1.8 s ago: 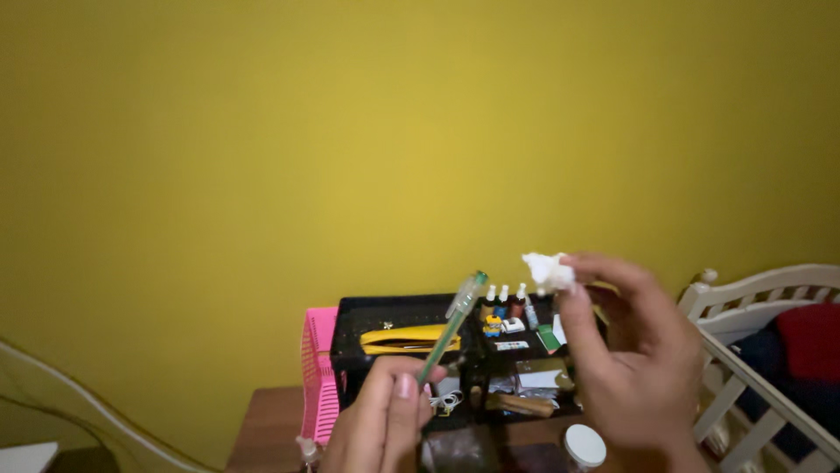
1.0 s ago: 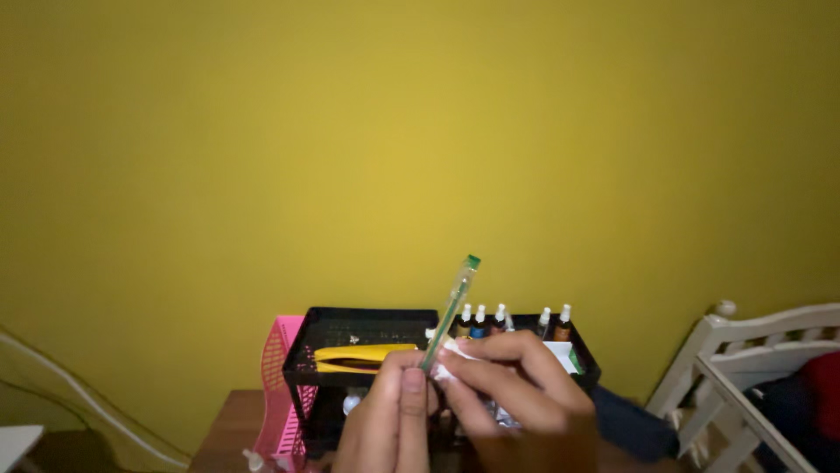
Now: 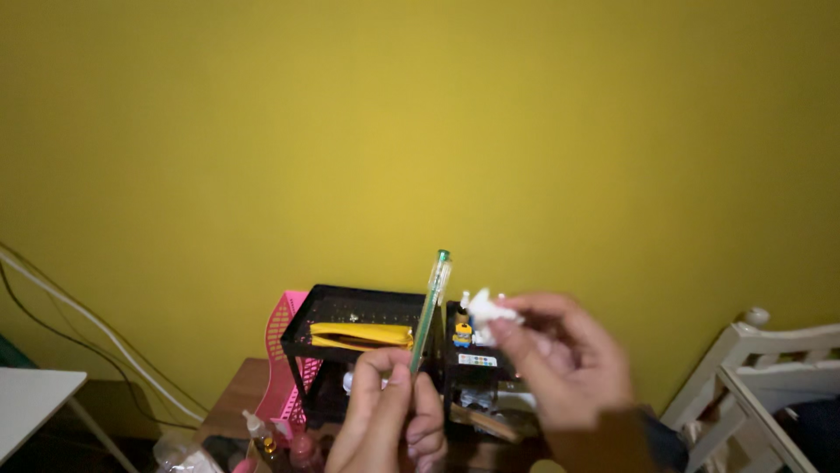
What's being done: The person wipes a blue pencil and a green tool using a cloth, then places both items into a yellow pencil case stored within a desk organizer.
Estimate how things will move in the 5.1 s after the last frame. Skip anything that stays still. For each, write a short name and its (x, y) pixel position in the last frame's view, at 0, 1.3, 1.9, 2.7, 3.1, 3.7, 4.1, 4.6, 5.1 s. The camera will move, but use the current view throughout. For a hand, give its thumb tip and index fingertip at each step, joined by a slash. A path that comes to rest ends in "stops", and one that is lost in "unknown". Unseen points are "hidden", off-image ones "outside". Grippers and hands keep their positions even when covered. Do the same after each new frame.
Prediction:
green pen with clear barrel: (425, 323) (437, 382) (402, 372) (314, 371) (319, 364) (289, 363) (304, 378) (301, 375) (291, 375)
crumpled white wipe: (487, 313) (469, 328) (387, 394) (319, 371) (316, 357) (261, 419) (327, 343) (288, 407) (251, 430)
left hand: (403, 374)/(410, 367) (423, 431)/(409, 420) (387, 428)/(373, 411) (292, 442)/(296, 416) (281, 438)/(296, 419) (268, 443)/(282, 441) (268, 447)/(299, 450) (267, 447)/(286, 431) (259, 450)/(272, 441)
right hand: (507, 338)/(501, 313) (488, 348)/(488, 328) (403, 425)/(395, 401) (345, 382)/(327, 366) (342, 371)/(329, 354) (290, 446)/(269, 427) (323, 390)/(330, 353) (300, 424)/(285, 403) (277, 458)/(254, 431)

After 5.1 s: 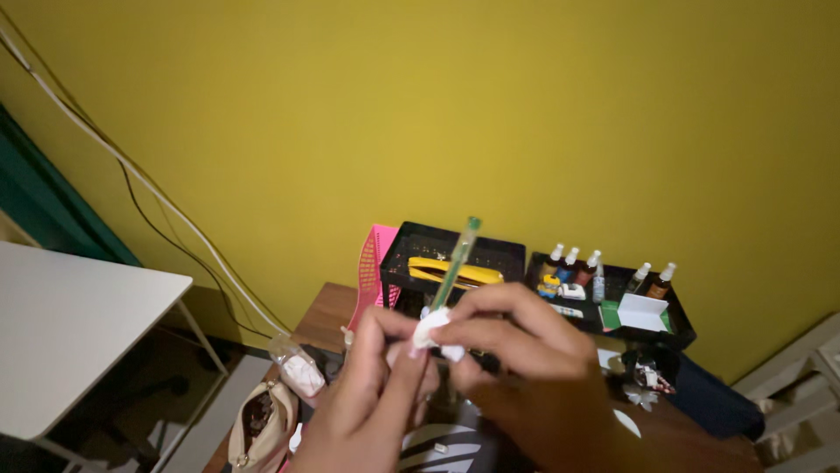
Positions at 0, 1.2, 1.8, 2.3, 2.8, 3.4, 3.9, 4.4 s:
green pen with clear barrel: (444, 292) (421, 348) (471, 325) (484, 323) (466, 319) (421, 289) (409, 309) (390, 332)
crumpled white wipe: (436, 331) (451, 318) (482, 329) (487, 325) (514, 285) (431, 304) (438, 279) (405, 315)
left hand: (420, 351)/(425, 346) (450, 342)/(427, 332) (473, 345)/(443, 291) (444, 371)/(443, 355) (422, 363)/(419, 353) (373, 329)/(382, 315) (365, 331)/(374, 317) (373, 340)/(384, 324)
right hand: (457, 359)/(444, 332) (465, 341)/(453, 310) (472, 349)/(458, 322) (486, 346)/(470, 323) (513, 302)/(511, 266) (437, 329)/(424, 308) (447, 306)/(443, 279) (404, 353)/(400, 327)

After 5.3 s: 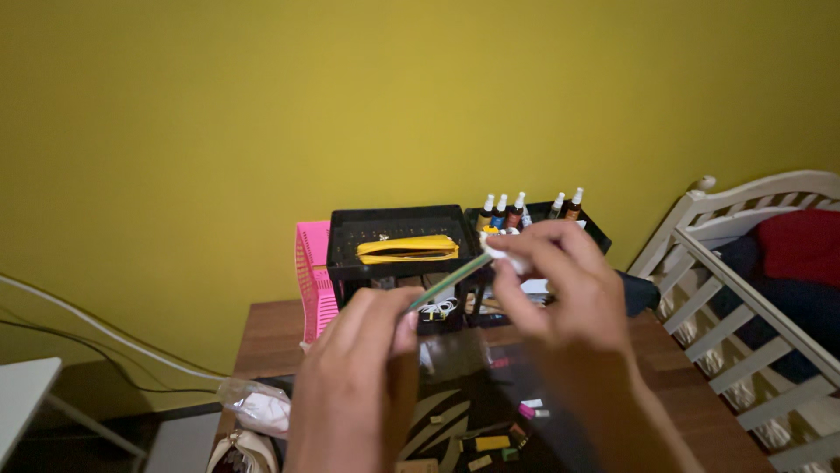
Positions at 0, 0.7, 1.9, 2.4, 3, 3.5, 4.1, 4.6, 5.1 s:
green pen with clear barrel: (454, 277) (497, 240) (494, 250) (452, 268) (434, 264) (426, 266) hidden hidden hidden
crumpled white wipe: (501, 247) (530, 208) (527, 215) (515, 245) (480, 267) (464, 272) (435, 273) (485, 265) (521, 328)
yellow pencil case: (408, 250) (408, 250) (408, 250) (408, 250) (418, 245) (416, 254) (422, 255) (425, 244) (425, 244)
left hand: (413, 320)/(416, 300) (456, 286)/(466, 273) (469, 280)/(464, 279) (432, 281)/(422, 275) (417, 274)/(405, 260) (398, 272)/(390, 253) (398, 266)/(394, 244) (404, 279)/(402, 263) (458, 362)/(457, 346)
right hand: (508, 271)/(496, 241) (548, 226)/(536, 201) (544, 232)/(542, 193) (524, 238)/(512, 236) (466, 266)/(465, 265) (458, 270)/(457, 264) (434, 272)/(435, 265) (465, 262)/(468, 263) (503, 329)/(502, 327)

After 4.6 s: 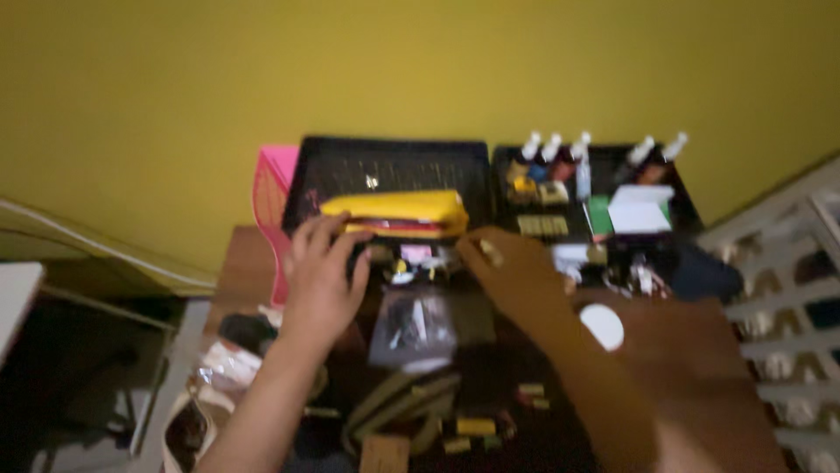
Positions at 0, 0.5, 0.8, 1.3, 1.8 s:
crumpled white wipe: (490, 251) (527, 337) (503, 370) (500, 380) (495, 395)
left hand: (367, 258)/(365, 235) (433, 368)/(436, 347) (437, 400)/(438, 381) (430, 408)/(429, 390) (442, 402)/(433, 388)
right hand: (458, 246)/(466, 240) (501, 336)/(502, 327) (494, 376)/(501, 373) (490, 403)/(491, 400) (487, 393)/(476, 369)

